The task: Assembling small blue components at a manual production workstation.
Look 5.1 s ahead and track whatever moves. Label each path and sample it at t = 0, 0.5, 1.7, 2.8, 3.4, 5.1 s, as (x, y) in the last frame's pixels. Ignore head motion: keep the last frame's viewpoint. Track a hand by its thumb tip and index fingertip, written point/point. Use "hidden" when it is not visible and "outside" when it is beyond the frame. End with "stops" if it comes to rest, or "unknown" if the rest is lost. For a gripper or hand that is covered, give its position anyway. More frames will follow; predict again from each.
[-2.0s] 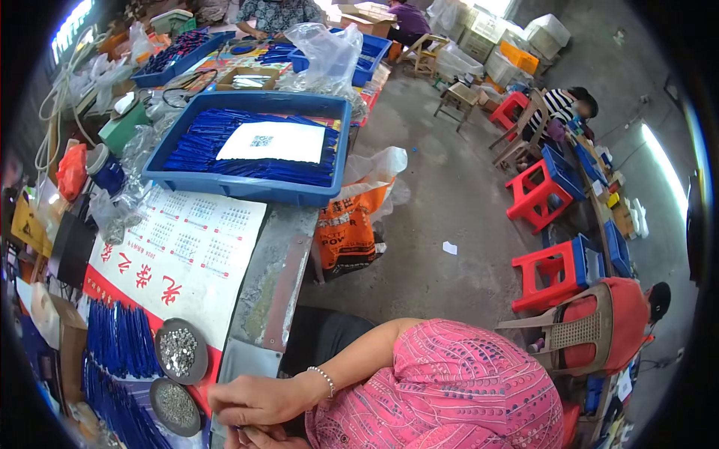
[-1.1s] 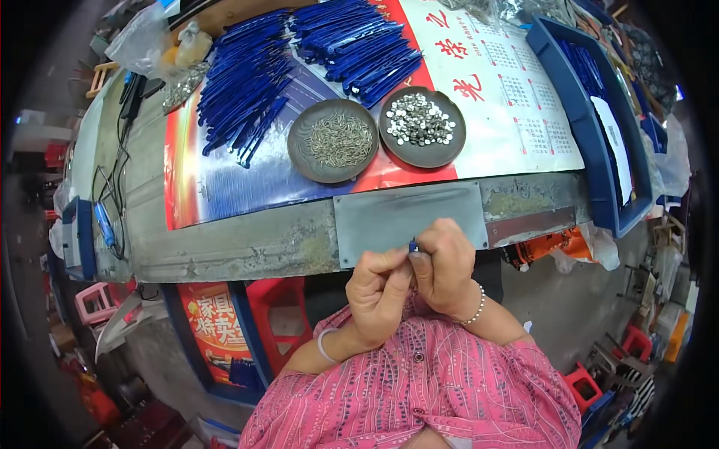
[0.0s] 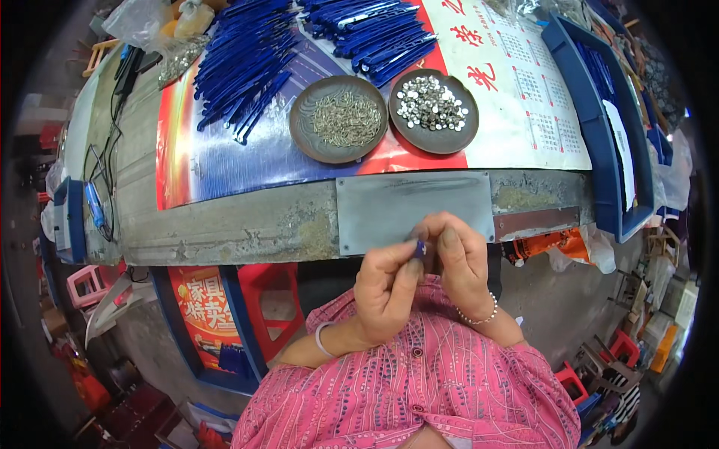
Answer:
blue plastic stick: (420, 248) (418, 243) (392, 248) (383, 249) hidden hidden
left hand: (412, 268)/(408, 245) (408, 268)/(403, 243) (383, 268)/(376, 241) (377, 271)/(372, 257) (243, 297)/(240, 285) unknown
right hand: (420, 247)/(421, 239) (403, 250)/(416, 246) (378, 250)/(393, 243) (386, 256)/(386, 253) (360, 252)/(357, 245) (368, 306)/(366, 281)

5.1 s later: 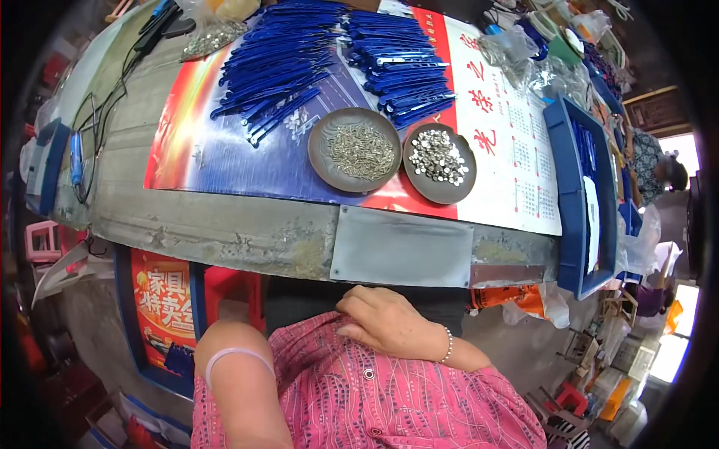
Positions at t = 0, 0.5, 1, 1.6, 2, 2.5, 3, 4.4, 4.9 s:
blue plastic stick: hidden hidden hidden hidden (274, 129) (311, 250) (323, 250) hidden (356, 281)
right hand: (344, 332)/(345, 308) (352, 338)/(351, 309) (372, 312)/(376, 294) (375, 293)/(384, 284) (412, 228)/(417, 210) (375, 156)/(377, 151) (376, 147)/(384, 141) (387, 305)/(390, 290) (371, 283)/(377, 273)

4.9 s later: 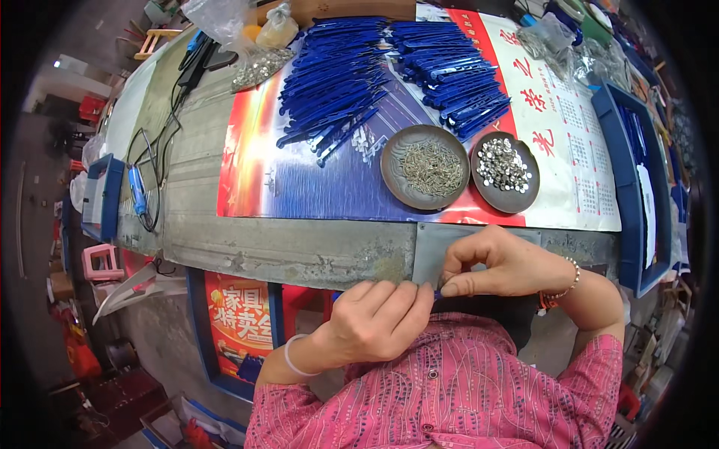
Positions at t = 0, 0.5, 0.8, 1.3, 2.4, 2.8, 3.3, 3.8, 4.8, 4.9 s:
blue plastic stick: (436, 295) (444, 290) (449, 287) (398, 273) (377, 262) (389, 277) (432, 296) (441, 303) (447, 287) (447, 285)
left hand: (419, 301)/(424, 287) (414, 288)/(432, 268) (418, 297)/(439, 273) (392, 288)/(396, 268) (372, 276)/(376, 256) (384, 286)/(386, 269) (425, 302)/(432, 287) (432, 308)/(439, 296) (436, 295)/(449, 280) (435, 293)/(447, 276)
right hand: (449, 297)/(454, 286) (452, 296)/(452, 277) (461, 294)/(463, 280) (439, 148)/(431, 139) (404, 105)/(400, 102) (420, 172)/(421, 162) (469, 294)/(460, 285) (473, 306)/(467, 289) (503, 208)/(503, 187) (496, 207)/(496, 186)

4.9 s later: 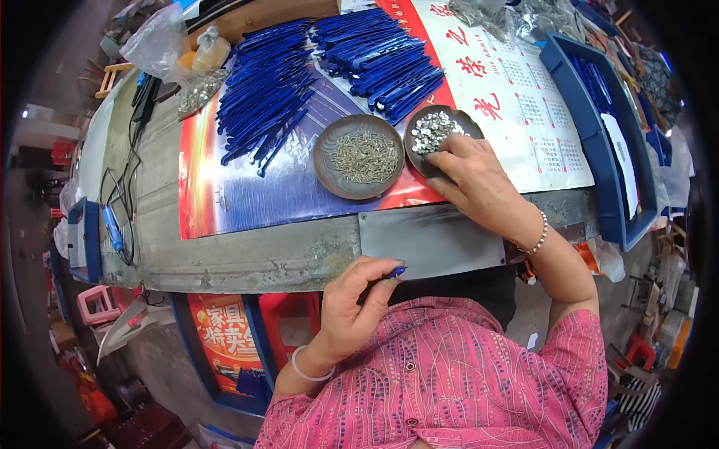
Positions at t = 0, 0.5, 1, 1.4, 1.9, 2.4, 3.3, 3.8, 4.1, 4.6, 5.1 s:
blue plastic stick: (397, 272) (391, 260) (406, 250) (418, 257) (410, 263) (405, 263) (437, 278) (436, 280) (424, 294) (405, 278) (411, 272)
left hand: (386, 282)/(395, 263) (389, 273)/(394, 251) (402, 269)/(406, 240) (412, 281)/(415, 251) (411, 286)/(407, 262) (407, 286)/(399, 263) (425, 299)/(426, 276) (427, 297)/(434, 277) (421, 306)/(419, 291) (406, 301)/(396, 283) (405, 294)/(399, 281)
right hand: (441, 183)/(437, 162) (446, 195)/(449, 187) (420, 269)/(427, 259) (420, 271)/(429, 265) (413, 270)/(421, 256) (409, 271)/(417, 261) (419, 286)/(439, 279) (471, 216)/(493, 190) (428, 280)/(478, 217) (407, 283)/(435, 227) (399, 280)/(420, 283)

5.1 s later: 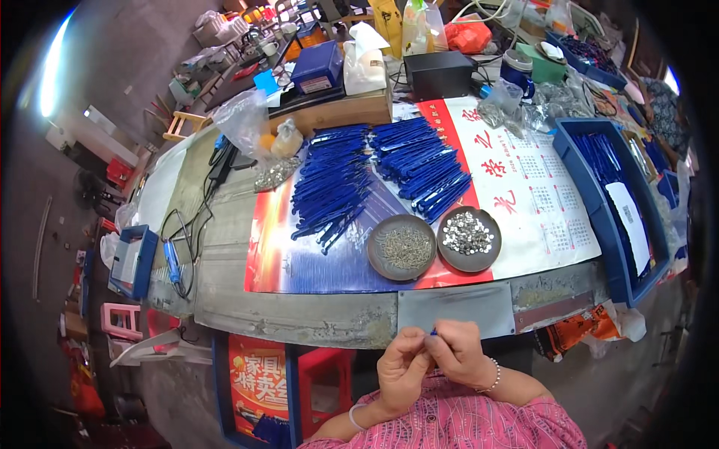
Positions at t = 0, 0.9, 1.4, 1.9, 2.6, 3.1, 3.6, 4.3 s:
blue plastic stick: (434, 335) (432, 334) (486, 299) (469, 297) (471, 293) (471, 308) (461, 317) (457, 332)
left hand: (428, 352)/(424, 340) (420, 341)/(427, 328) (476, 304)/(485, 294) (451, 304)/(466, 295) (456, 301)/(470, 292) (461, 318)/(466, 301) (455, 335)/(456, 315) (451, 345)/(447, 330)
right hand: (424, 339)/(441, 344) (514, 297)/(514, 300) (528, 304)/(531, 303) (526, 306)/(530, 304) (519, 300)/(526, 300) (480, 315)/(484, 310) (457, 322)/(467, 321) (451, 335)/(465, 334)

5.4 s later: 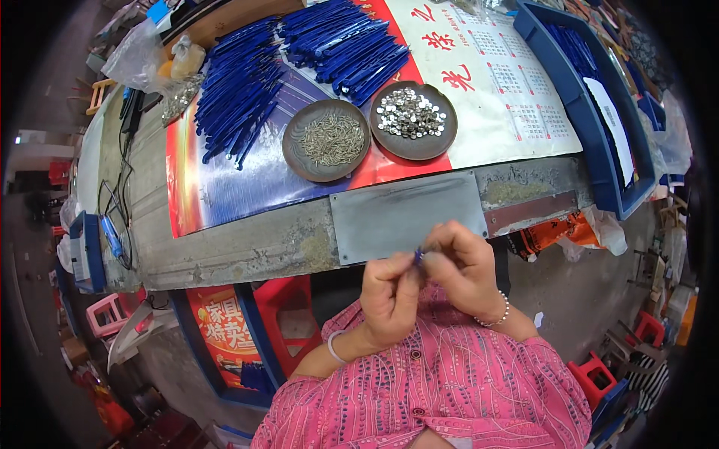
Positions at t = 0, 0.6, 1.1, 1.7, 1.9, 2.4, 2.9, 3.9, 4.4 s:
left hand: (413, 274)/(405, 261) (409, 278)/(399, 263) (412, 272)/(405, 255) (408, 270)/(400, 257) (407, 269)/(401, 255) (399, 271)/(392, 258) (405, 265)/(398, 252) (398, 273)/(388, 258) (399, 274)/(393, 264)
right hand: (421, 258)/(429, 255) (406, 268)/(419, 254) (410, 251)/(419, 249) (416, 251)/(421, 249) (417, 253)/(421, 248) (408, 257)/(416, 248) (406, 247)/(417, 242) (409, 262)/(416, 252) (403, 262)/(411, 256)

